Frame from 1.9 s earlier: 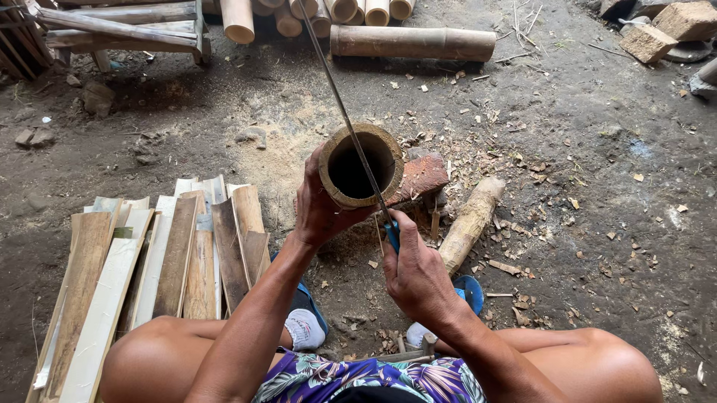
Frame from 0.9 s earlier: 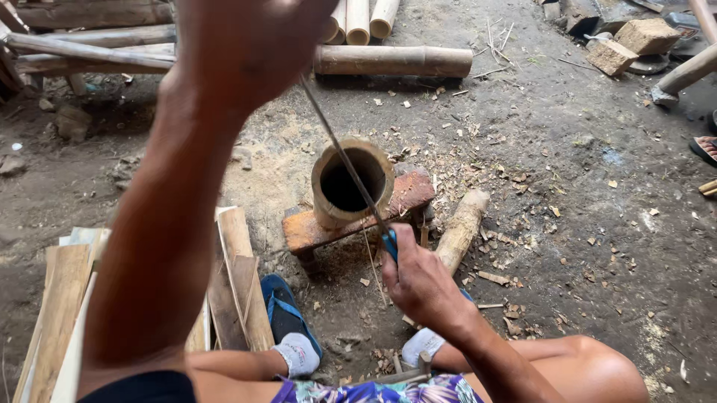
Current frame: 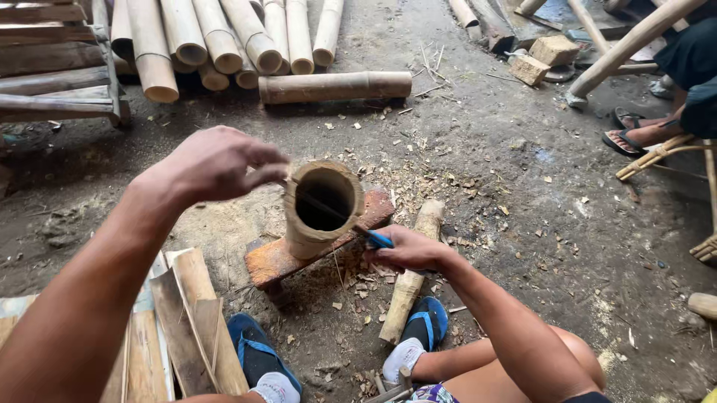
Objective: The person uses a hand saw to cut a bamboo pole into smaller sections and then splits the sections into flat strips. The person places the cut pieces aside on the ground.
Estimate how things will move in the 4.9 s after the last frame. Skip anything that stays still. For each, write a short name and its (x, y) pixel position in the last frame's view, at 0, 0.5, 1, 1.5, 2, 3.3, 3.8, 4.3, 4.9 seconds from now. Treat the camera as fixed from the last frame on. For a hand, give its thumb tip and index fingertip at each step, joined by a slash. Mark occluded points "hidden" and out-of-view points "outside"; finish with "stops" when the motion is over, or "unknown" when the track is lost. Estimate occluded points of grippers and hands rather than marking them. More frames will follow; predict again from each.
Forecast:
long knife with blue handle: (334, 215) (340, 153) (328, 212) (348, 185) (351, 192) (373, 223) (373, 223) (373, 223) (338, 222)
thick bamboo tube section: (320, 215) (347, 178) (329, 180) (355, 171) (359, 169) (376, 210) (335, 233) (327, 204) (291, 209)
bamboo half with white inside: hidden hidden hidden hidden hidden (405, 186) (436, 205) (421, 219) (421, 219)
left hand: (283, 172)/(286, 158) (314, 125)/(311, 128) (349, 190)/(339, 183) (407, 157)/(405, 174) (408, 179)/(398, 177) (439, 241)/(434, 239) (387, 248)/(372, 228) (337, 202)/(328, 175) (297, 220)/(275, 209)
right hand: (366, 258)/(379, 259) (400, 200)/(407, 201) (346, 254)/(352, 261) (369, 242)/(374, 233) (358, 253)/(367, 250) (454, 180)/(449, 169) (492, 240)/(504, 234) (391, 258)/(391, 256) (356, 278)/(364, 267)

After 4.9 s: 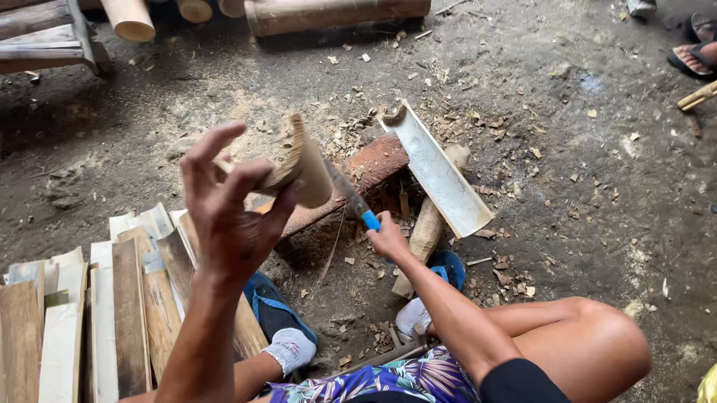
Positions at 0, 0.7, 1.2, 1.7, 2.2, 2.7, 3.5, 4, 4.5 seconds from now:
long knife with blue handle: (351, 195) (263, 235) (269, 298) (300, 208) (287, 216) (301, 171) (219, 174) (304, 200) (294, 184)
thick bamboo tube section: (294, 174) (314, 173) (324, 172) (324, 156) (312, 140) (334, 121) (327, 137) (316, 148) (311, 144)
left hand: (302, 184)/(275, 174) (334, 198)/(285, 177) (350, 199)/(299, 178) (320, 175)/(320, 167) (316, 155)/(285, 124) (364, 116)/(335, 121) (338, 140)/(314, 152) (317, 129)/(295, 140) (311, 93)/(292, 116)
right hand: (369, 231)/(378, 219) (361, 239)/(370, 202) (361, 244)/(368, 207) (371, 206)/(379, 192) (355, 192)/(362, 182) (356, 181)/(370, 174) (341, 206)/(346, 190) (354, 232)/(364, 226) (347, 230)/(356, 225)

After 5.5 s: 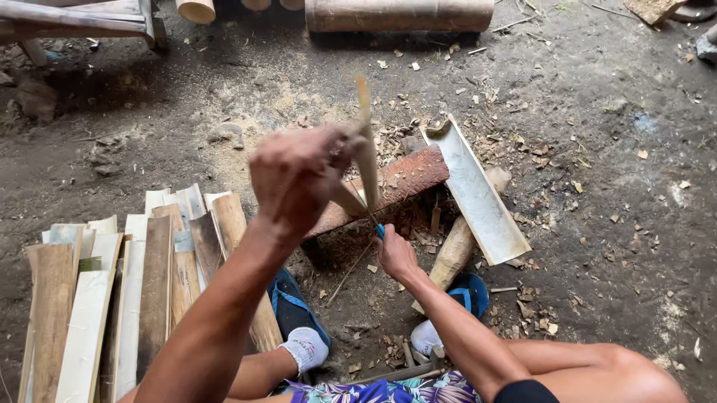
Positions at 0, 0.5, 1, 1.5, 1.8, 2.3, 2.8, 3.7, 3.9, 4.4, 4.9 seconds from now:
long knife with blue handle: (369, 213) (349, 182) (365, 203) (261, 196) (174, 285) (303, 203) (528, 186) (576, 140) (489, 132) (384, 138) (370, 119)
thick bamboo tube section: (358, 162) (373, 131) (349, 148) (137, 225) (76, 347) (132, 301) stops
bamboo half with white inside: (476, 190) (476, 190) (476, 190) (476, 190) (476, 190) (476, 190) (481, 180) (498, 160) (435, 187) (394, 196) (385, 172)
left hand: (368, 133)/(346, 144) (396, 141)/(369, 148) (361, 110)/(338, 134) (129, 60)/(116, 76) (70, 189)/(53, 198) (247, 198)/(245, 197) (462, 247)/(479, 245) (482, 147)/(458, 123) (445, 180)/(413, 159) (403, 204)/(370, 185) (393, 196)/(354, 170)
right hand: (376, 235)/(386, 232) (367, 227)/(374, 217) (384, 242)/(393, 238) (324, 238)/(331, 226) (250, 300)/(259, 283) (341, 253)/(351, 249) (522, 247)/(527, 236) (549, 239)/(575, 202) (484, 241)/(504, 194) (416, 241)/(423, 197) (418, 208)/(429, 194)

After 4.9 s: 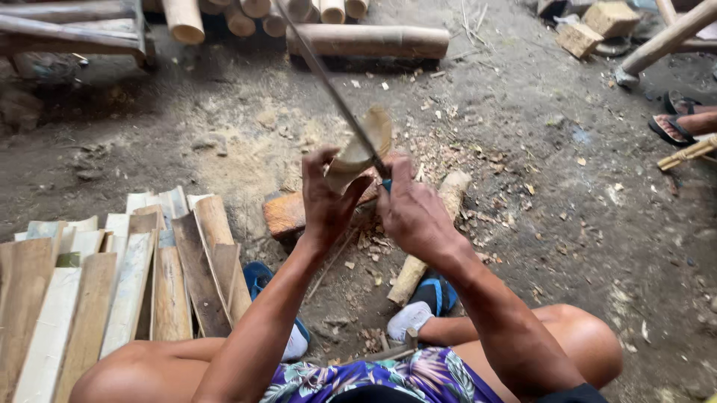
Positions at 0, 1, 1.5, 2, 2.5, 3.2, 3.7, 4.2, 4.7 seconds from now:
long knife with blue handle: (345, 112) (326, 80) (349, 171) (349, 215) (349, 206) (181, 280) (266, 245) (399, 184) (389, 139)
bamboo half with white inside: (358, 154) (378, 106) (358, 130) (350, 137) (260, 118) (73, 290) (158, 210) (338, 166) (325, 166)
wide bamboo strip with pale inside: hidden hidden hidden hidden (270, 177) (107, 318) (120, 299) stops
left hand: (369, 185)/(333, 161) (398, 105)/(380, 109) (372, 128)/(358, 128) (372, 135)/(359, 136) (244, 83)/(240, 97) (109, 212)/(66, 227) (219, 175)/(196, 180) (376, 140)/(376, 132) (348, 168)/(328, 135)
right hand: (389, 188)/(398, 175) (400, 146)/(403, 137) (351, 209)/(359, 202) (351, 230)/(362, 212) (368, 239)/(374, 234) (230, 299)/(226, 280) (288, 276)/(289, 256) (400, 228)/(412, 201) (392, 211)/(400, 195)

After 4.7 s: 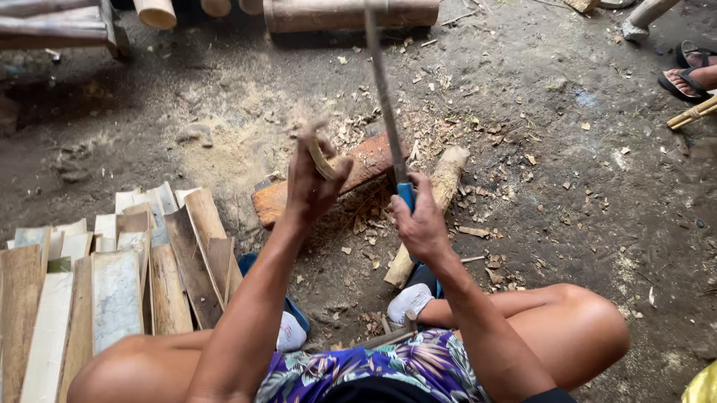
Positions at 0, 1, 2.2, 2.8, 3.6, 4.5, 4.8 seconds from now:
long knife with blue handle: (390, 123) (370, 210) (370, 210) (370, 210) (345, 159) (329, 130) (321, 125)
bamboo half with white inside: (322, 157) (414, 184) (639, 256) (334, 136) (310, 176) (334, 172) (332, 167)
pale wooden club: (430, 213) (454, 212) outside hidden hidden hidden hidden
left hand: (347, 157)/(325, 123) (456, 165)/(430, 142) (638, 284)/(674, 232) (371, 157)/(322, 83) (338, 194)/(300, 138) (357, 195)/(324, 143) (352, 189)/(316, 141)
right hand: (395, 199)/(404, 181) (433, 218)/(471, 219) (590, 380)/(605, 379) (378, 213)/(380, 211) (368, 223)/(370, 189) (365, 215)/(373, 204) (367, 208)/(376, 196)

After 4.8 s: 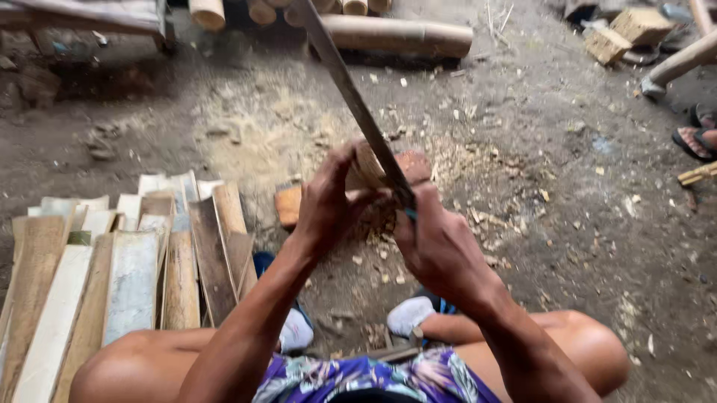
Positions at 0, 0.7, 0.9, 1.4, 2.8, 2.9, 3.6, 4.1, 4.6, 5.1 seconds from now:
long knife with blue handle: (367, 125) (376, 106) (365, 112) (348, 147) (343, 171) (341, 185) (357, 193) (352, 199) (344, 198) (348, 206)
bamboo half with white inside: (365, 168) (369, 170) (365, 173) (364, 188) (337, 164) (335, 155) (333, 157) (339, 151) (329, 144) (323, 164)
left hand: (380, 192)/(356, 141) (370, 189)/(331, 143) (335, 119)/(313, 70) (318, 42)/(314, 73) (318, 115)/(323, 108) (316, 108)/(320, 85) (335, 103)/(312, 64) (334, 98)/(316, 58) (322, 103)/(306, 60) (309, 110)/(286, 72)
right hand: (400, 209)/(410, 199) (415, 189)/(423, 169) (406, 190)/(413, 184) (400, 213)/(412, 197) (343, 204)/(344, 200) (340, 217)/(346, 201) (353, 201)/(351, 209) (354, 217)/(361, 209) (348, 214)/(358, 201) (353, 234)/(353, 235)

